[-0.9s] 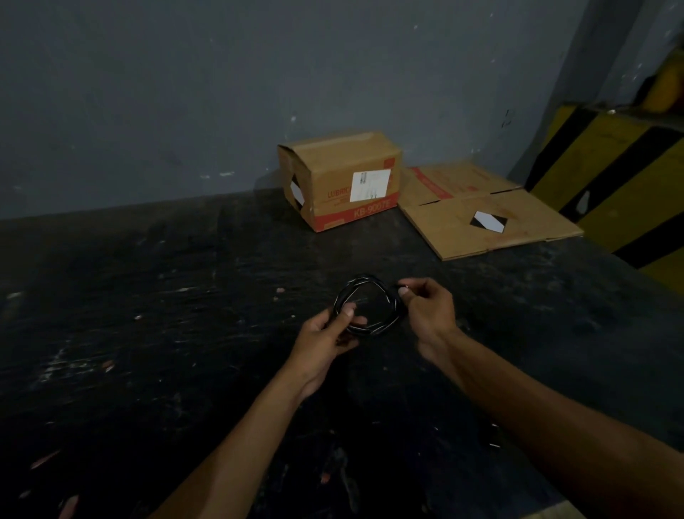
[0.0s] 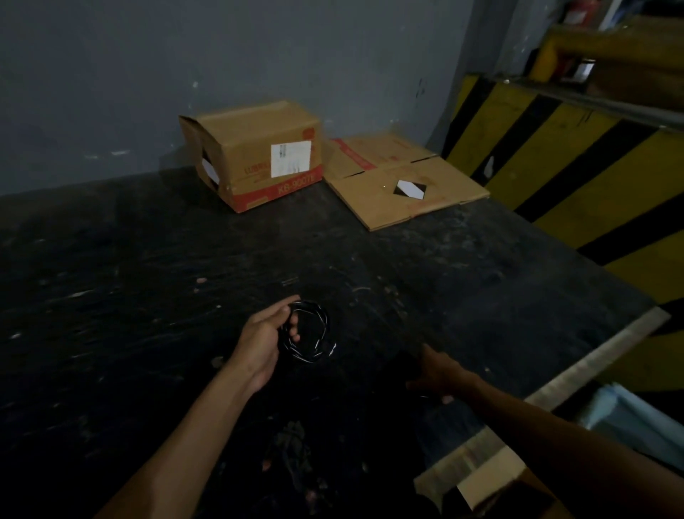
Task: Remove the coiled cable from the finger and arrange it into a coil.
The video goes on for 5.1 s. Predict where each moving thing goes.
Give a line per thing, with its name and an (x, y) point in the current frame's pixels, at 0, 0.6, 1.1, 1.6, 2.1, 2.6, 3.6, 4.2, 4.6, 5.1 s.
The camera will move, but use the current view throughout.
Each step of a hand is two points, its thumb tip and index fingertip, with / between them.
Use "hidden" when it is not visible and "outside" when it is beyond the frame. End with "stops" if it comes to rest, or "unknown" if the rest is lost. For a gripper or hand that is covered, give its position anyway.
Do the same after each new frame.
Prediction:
coiled black cable: (307, 332) (291, 349) (270, 352) (263, 346) (261, 333) (253, 309) (262, 317) (263, 314) (269, 327) (272, 310)
left hand: (288, 310)/(302, 299) (279, 317)/(298, 316) (271, 302)/(275, 318) (257, 304)/(266, 316) (251, 292)/(258, 304) (231, 283)/(237, 279) (258, 300)/(260, 287) (259, 301)/(242, 294) (265, 301)/(252, 296) (270, 318)/(257, 302)
right hand: (405, 385)/(420, 353) (301, 325)/(305, 310) (274, 324)/(282, 316) (282, 324)/(283, 324) (275, 296)/(278, 292) (281, 309)/(276, 322) (273, 320)/(255, 311) (270, 306)/(267, 299) (272, 292)/(275, 289) (295, 278)/(289, 274)

